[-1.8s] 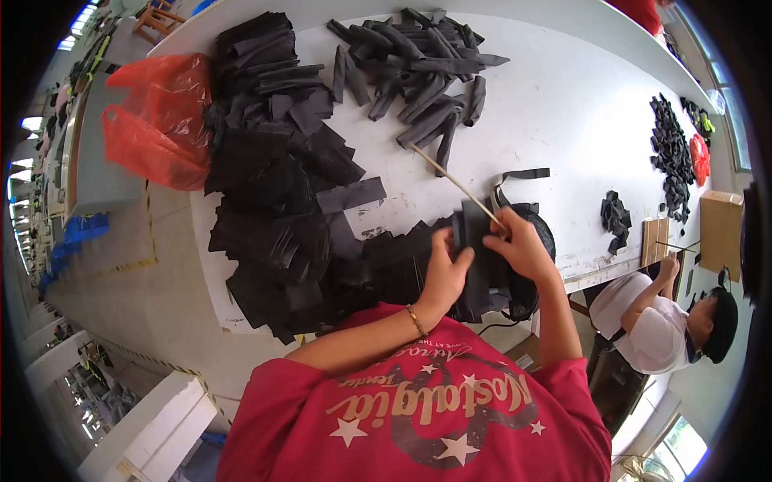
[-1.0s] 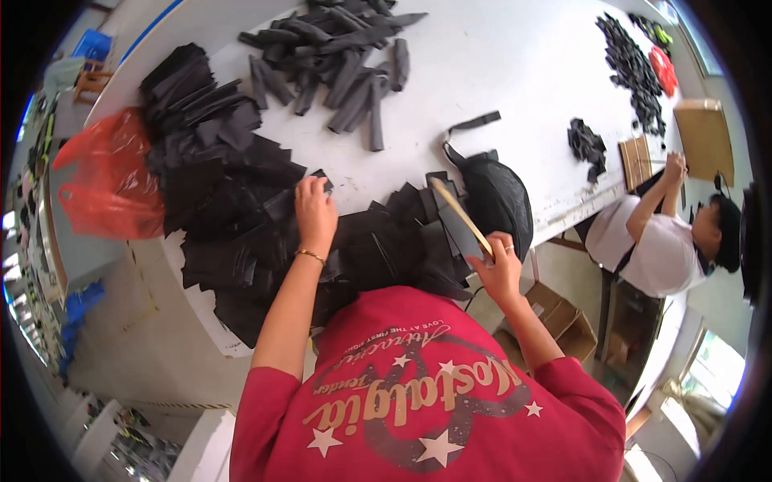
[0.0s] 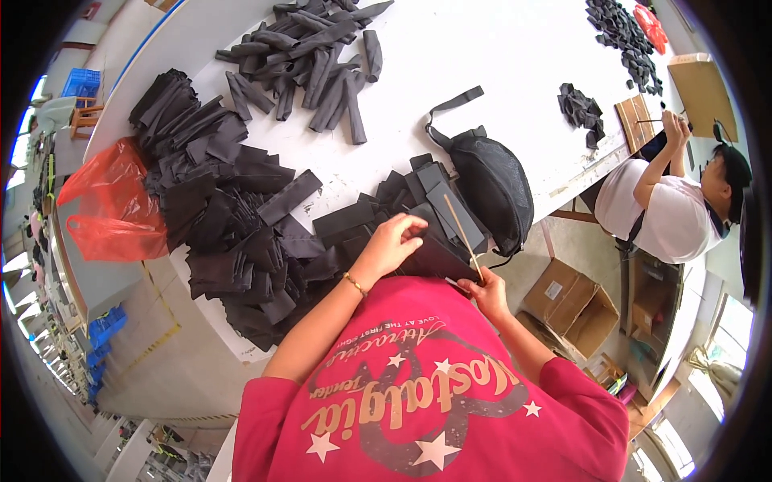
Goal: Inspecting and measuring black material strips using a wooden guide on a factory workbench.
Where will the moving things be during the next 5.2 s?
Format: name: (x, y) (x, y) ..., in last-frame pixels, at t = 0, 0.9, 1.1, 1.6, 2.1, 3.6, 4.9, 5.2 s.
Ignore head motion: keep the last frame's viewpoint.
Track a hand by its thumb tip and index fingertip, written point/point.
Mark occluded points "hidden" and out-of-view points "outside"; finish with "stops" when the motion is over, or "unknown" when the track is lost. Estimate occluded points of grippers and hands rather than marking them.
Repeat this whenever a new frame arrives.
wooden stick: (464, 239) (401, 196) (376, 186) (368, 185) (379, 182) (330, 189) (335, 216) (346, 231)
black fabric strip: (289, 198) (290, 194) (299, 196) (288, 210) (287, 216) (309, 199) (270, 210) (278, 214)
left hand: (419, 242)/(423, 226) (309, 191)/(305, 190) (312, 192)/(305, 189) (319, 193)/(315, 187) (304, 199)/(303, 195) (305, 194)/(268, 185) (276, 184)/(285, 185) (279, 183)/(291, 187)
right hand: (459, 282)/(467, 280) (442, 225)/(444, 215) (435, 199)/(430, 192) (426, 186)/(416, 179) (442, 179)/(433, 172) (378, 214)/(372, 204) (358, 243)/(361, 241) (387, 266)/(391, 266)

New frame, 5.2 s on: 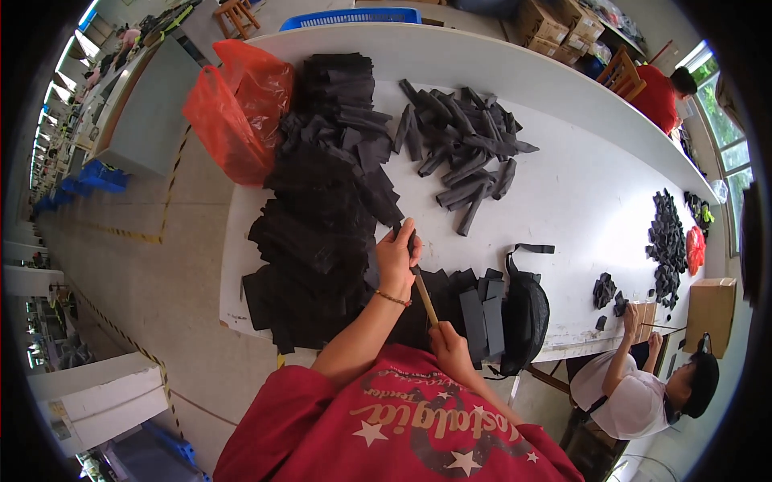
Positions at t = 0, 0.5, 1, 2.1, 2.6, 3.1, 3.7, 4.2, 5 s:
wooden stick: (422, 288) (413, 300) (499, 221) (455, 217) (441, 242) (431, 240) (425, 281) (425, 293) (486, 208)
black fabric strip: (407, 241) (383, 237) (442, 269) hidden hidden hidden hidden hidden hidden
black fabric strip: hidden hidden (383, 202) (384, 209) (396, 203) (427, 239) (412, 240) (403, 241) (452, 254)
left hand: (412, 220)/(414, 229) (366, 209)/(381, 224) (408, 229)/(419, 240) (393, 209)/(396, 208) (408, 210)/(411, 207) (429, 223)/(425, 211) (417, 214)/(419, 225) (397, 210)/(409, 227) (453, 260)/(451, 270)
right hand: (435, 331)/(436, 333) (436, 350)/(436, 351) (450, 274)/(453, 271) (469, 251)/(467, 255) (477, 275)/(477, 272) (446, 277)/(445, 268) (441, 322)/(439, 319) (442, 337)/(441, 334) (462, 244)/(462, 250)

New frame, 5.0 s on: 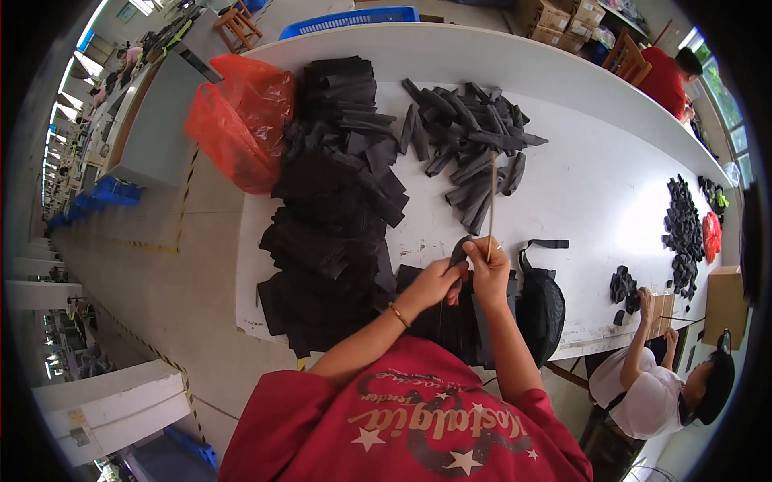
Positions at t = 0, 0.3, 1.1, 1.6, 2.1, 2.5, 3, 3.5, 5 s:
wooden stick: (492, 205) (577, 170) (445, 231) (453, 229) (443, 220) (428, 232) (430, 271) (452, 311) (465, 211)
black fabric strip: (460, 253) (505, 210) (485, 208) (485, 208) (485, 208) (485, 208) (485, 208) (485, 208) hidden
black fabric strip: hidden hidden (390, 183) (401, 193) (438, 224) (422, 233) (416, 235) (418, 245) (479, 196)
left hand: (461, 260)/(460, 269) (470, 278)/(465, 296) (400, 181)/(401, 178) (412, 191)/(413, 187) (457, 237)/(459, 228) (426, 226)/(433, 230) (420, 210)/(423, 221) (393, 197)/(406, 213) (398, 197)/(397, 199)
right hand: (468, 243)/(469, 249) (527, 179)/(518, 181) (473, 261)/(474, 256) (482, 264)/(483, 260) (464, 261)/(463, 250) (444, 271)/(448, 257) (447, 312)/(443, 307) (470, 347)/(475, 346) (486, 244)/(484, 244)

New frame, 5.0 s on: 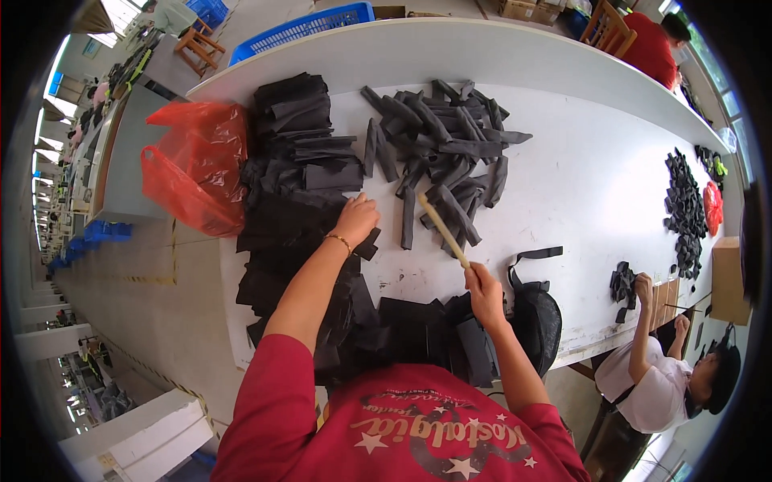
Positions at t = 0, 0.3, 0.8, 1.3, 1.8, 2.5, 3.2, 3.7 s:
wooden stick: (445, 234) (435, 261) (432, 260) (411, 256) (406, 302) (431, 325) (475, 243) (505, 183)
black fabric strip: (358, 225) (365, 221) (373, 224) (403, 263) (379, 268) (402, 285) (432, 294) (446, 270)
left hand: (373, 222)/(373, 223) (378, 224)/(379, 220) (387, 221)/(388, 219) (415, 259)/(405, 242) (381, 249)/(389, 254) (393, 266)/(414, 278) (392, 254)/(403, 259) (441, 302)/(444, 322)
right hand: (471, 270)/(468, 268) (465, 289)/(466, 285) (463, 290)/(464, 285) (436, 295)/(434, 281) (423, 331)/(424, 326) (448, 361)/(446, 357) (439, 305)/(445, 310) (466, 233)/(461, 239)

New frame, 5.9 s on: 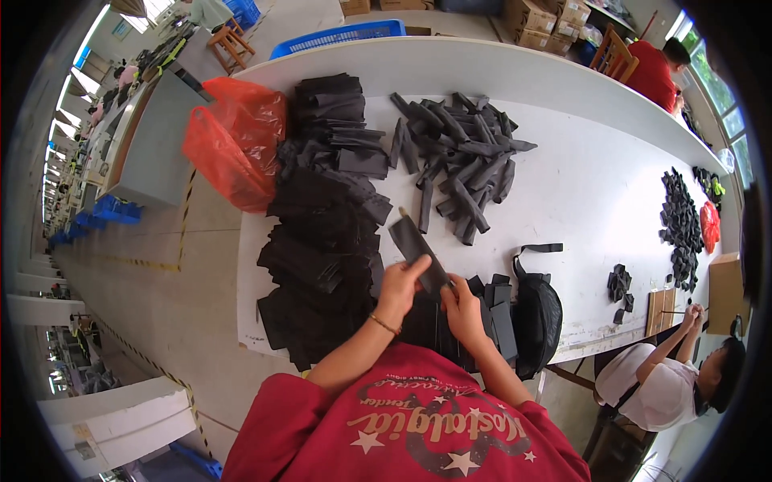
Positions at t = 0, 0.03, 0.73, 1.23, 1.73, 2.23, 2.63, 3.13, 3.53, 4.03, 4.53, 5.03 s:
wooden stick: (426, 253) (425, 247) (418, 290) (433, 300) (432, 313) (425, 317) (479, 274) (519, 180) (526, 173) (476, 170) (413, 229) (424, 235)
black fabric strip: (419, 254) (419, 254) (402, 252) (419, 265) (405, 259) (388, 260) (428, 283) (459, 255) (476, 251) (459, 244) stops
left hand: (421, 254)/(425, 257) (427, 263)/(431, 266) (408, 243)/(414, 247) (412, 239)/(422, 247) (396, 231)/(411, 232) (380, 238)/(391, 255) (384, 228)/(395, 242) (452, 283)/(451, 297) (424, 282)/(430, 293) (349, 205)/(343, 197) (353, 208)/(352, 205) (370, 213)/(371, 209)
right hand: (447, 293)/(447, 283) (444, 287)/(444, 276) (430, 322)/(427, 318) (447, 336)/(443, 336) (452, 352)/(449, 353) (448, 360)/(448, 358) (443, 303)/(456, 288) (473, 229)/(470, 235) (491, 215)/(489, 218) (485, 219)/(493, 220) (454, 249)/(451, 242) (473, 258)/(472, 252)

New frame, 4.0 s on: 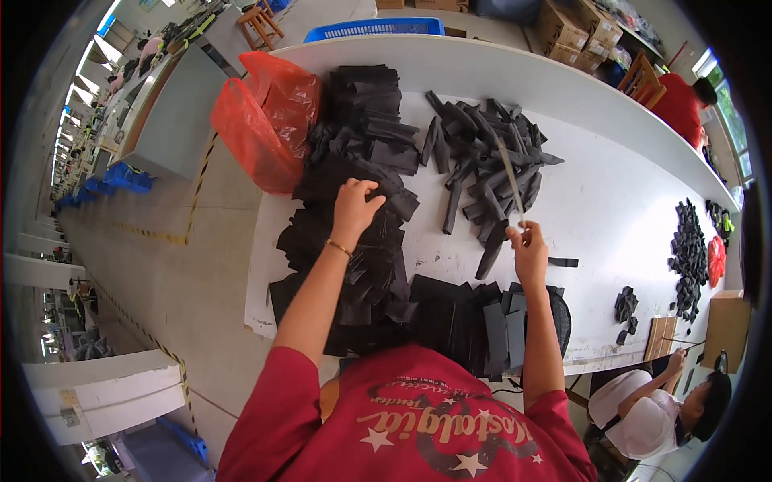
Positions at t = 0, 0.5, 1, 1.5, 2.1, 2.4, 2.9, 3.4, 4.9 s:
wooden stick: (510, 178) (444, 228) (455, 236) (426, 234) (425, 284) (446, 324) (467, 233) (523, 147) (367, 303)
black fabric strip: (384, 196) (388, 200) (393, 210) (430, 240) (412, 256) (408, 260) (462, 280) (480, 217) hidden
left hand: (381, 196)/(375, 188) (385, 200)/(384, 198) (403, 208)/(404, 203) (453, 257)/(456, 248) (405, 228)/(414, 235) (388, 206)/(401, 215) (465, 285)/(468, 273) (433, 319)/(439, 334) (359, 306)/(362, 306)
right hand: (514, 227)/(520, 229) (482, 253)/(479, 246) (501, 264)/(500, 258) (456, 271)/(453, 258) (441, 317)/(442, 312) (468, 360)/(471, 362) (470, 281)/(469, 283) (487, 184)/(484, 196) (406, 332)/(397, 319)

